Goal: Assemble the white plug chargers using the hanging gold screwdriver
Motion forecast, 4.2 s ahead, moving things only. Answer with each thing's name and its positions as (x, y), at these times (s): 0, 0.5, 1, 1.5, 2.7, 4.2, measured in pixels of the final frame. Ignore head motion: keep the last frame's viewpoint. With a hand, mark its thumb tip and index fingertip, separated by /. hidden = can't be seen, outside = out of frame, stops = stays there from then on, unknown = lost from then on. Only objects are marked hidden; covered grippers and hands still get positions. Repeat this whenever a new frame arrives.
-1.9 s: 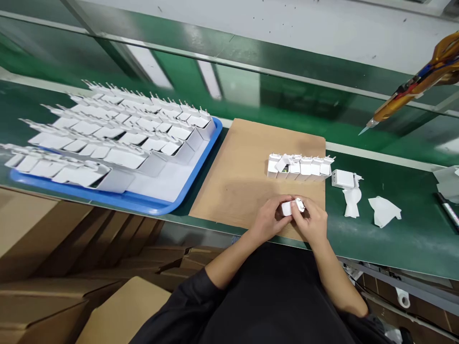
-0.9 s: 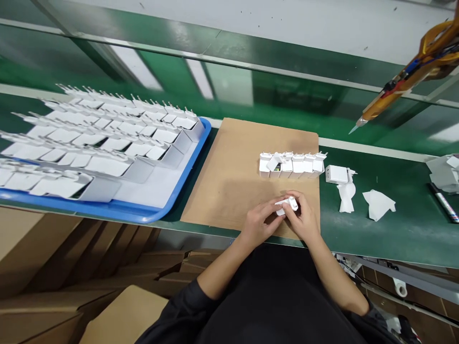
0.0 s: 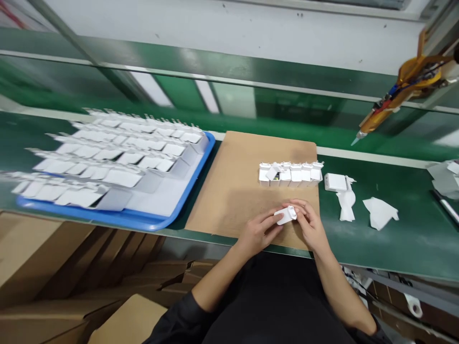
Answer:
white plug charger: (286, 215) (191, 204) (139, 189) (144, 182) stops
white plug charger: (265, 173) (265, 173) (265, 173) (265, 173) (260, 174) (264, 193)
left hand: (280, 226)/(286, 216) (213, 209)/(208, 201) (163, 191)/(160, 186) (159, 188)/(159, 180) (267, 179)/(265, 162) (262, 205)/(264, 181)

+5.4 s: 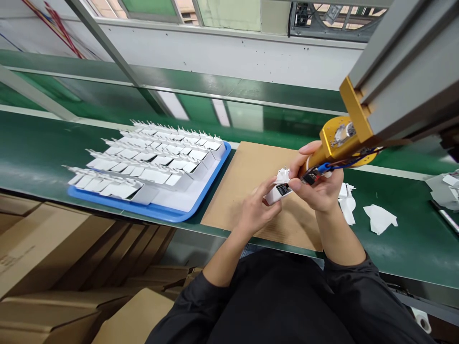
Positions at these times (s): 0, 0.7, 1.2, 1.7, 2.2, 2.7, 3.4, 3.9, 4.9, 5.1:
white plug charger: (278, 192) (279, 192) (277, 193) (283, 194) (289, 193) (293, 192) stops
left hand: (277, 202)/(277, 182) (276, 202)/(277, 182) (276, 202)/(276, 182) (290, 204)/(280, 186) (297, 201)/(286, 182) stops
right hand: (288, 184)/(299, 153) (288, 183)/(299, 160) (283, 187)/(299, 161) (279, 195)/(294, 166) (281, 191)/(301, 159) (286, 186)/(301, 161) stops

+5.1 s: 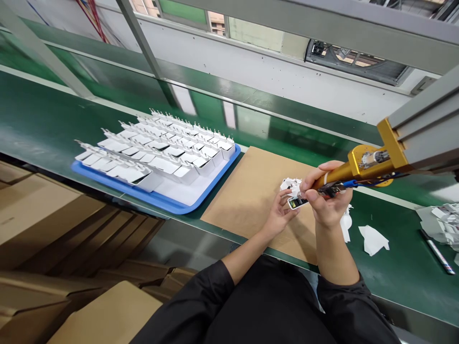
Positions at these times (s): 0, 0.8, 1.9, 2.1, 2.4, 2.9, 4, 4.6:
white plug charger: (296, 202) (291, 199) (312, 185) (309, 190) (306, 186) (302, 182) stops
hanging gold screwdriver: (353, 169) (355, 168) (384, 146) stops
left hand: (300, 210)/(291, 192) (295, 211)/(287, 193) (315, 180)/(309, 167) (312, 186)/(307, 172) (308, 182)/(304, 169) (304, 175)/(305, 169) (301, 174)/(305, 168) (300, 176)/(305, 169)
right hand: (306, 193)/(319, 170) (309, 194)/(321, 168) (364, 179)/(361, 181) (337, 179)/(331, 173) (320, 174)/(315, 169) (316, 177)/(313, 174) (315, 180)/(312, 176) (314, 181)/(310, 178)

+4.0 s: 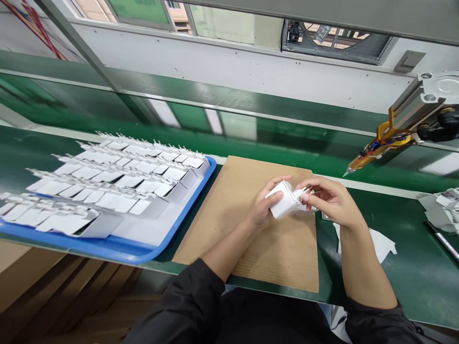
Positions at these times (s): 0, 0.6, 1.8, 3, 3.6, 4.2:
white plug charger: (282, 200) (281, 201) (278, 189) (288, 179) (288, 180) (298, 192)
left hand: (283, 192)/(289, 178) (282, 194)/(290, 180) (271, 174)/(284, 181) (281, 191)/(279, 179) (280, 192)/(278, 175) (292, 214)/(286, 182)
right hand: (300, 198)/(296, 192) (299, 199)/(294, 195) (277, 211)/(280, 177) (298, 180)/(290, 163) (293, 184)/(291, 162) (299, 216)/(304, 177)

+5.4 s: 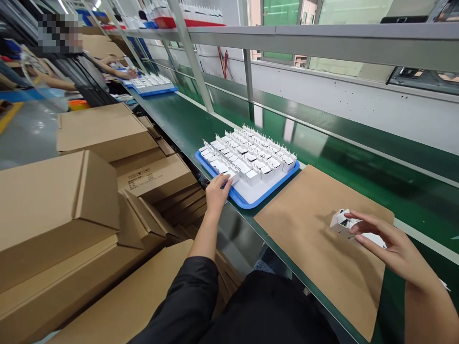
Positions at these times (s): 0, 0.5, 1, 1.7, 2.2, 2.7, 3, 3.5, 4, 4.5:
left hand: (229, 181)/(229, 178) (229, 180)/(229, 178) (230, 180)/(230, 176) (233, 177)/(232, 169) (235, 171)/(235, 167) (234, 173)/(233, 170) (233, 176)/(230, 169) (236, 181)/(224, 165) (340, 232)/(334, 200) (334, 213)/(330, 207)
right hand: (357, 235)/(349, 214) (357, 235)/(348, 215) (353, 236)/(345, 218) (354, 236)/(344, 219) (351, 235)/(342, 221) (361, 234)/(352, 219) (384, 232)/(372, 216) outside outside (453, 219)/outside

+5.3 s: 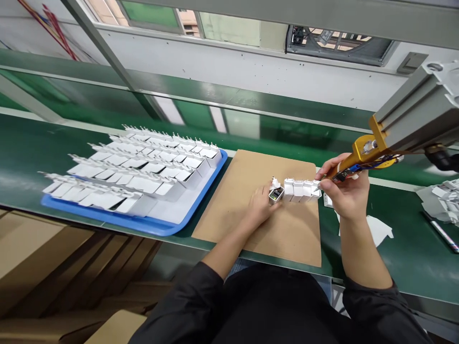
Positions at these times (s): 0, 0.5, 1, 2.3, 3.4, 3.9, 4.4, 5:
white plug charger: (276, 194) (276, 193) (280, 200) (280, 199) (281, 200) (282, 200) (282, 200) (284, 203)
hanging gold screwdriver: (362, 158) (343, 171) (342, 168) (330, 174) (332, 173) (333, 173) (330, 175) (334, 175)
left hand: (279, 203)/(273, 181) (278, 201)/(278, 183) (282, 207)/(285, 189) (282, 207)/(285, 185) (283, 209)/(287, 186) (283, 208)/(286, 186) (284, 208)/(286, 186) (289, 212)/(285, 192)
right hand: (318, 180)/(330, 164) (292, 196)/(302, 166) (287, 195)/(303, 182) (293, 195)/(312, 172) (297, 191)/(311, 169) (296, 191)/(309, 169) (294, 190)/(309, 172) (289, 198)/(307, 177)

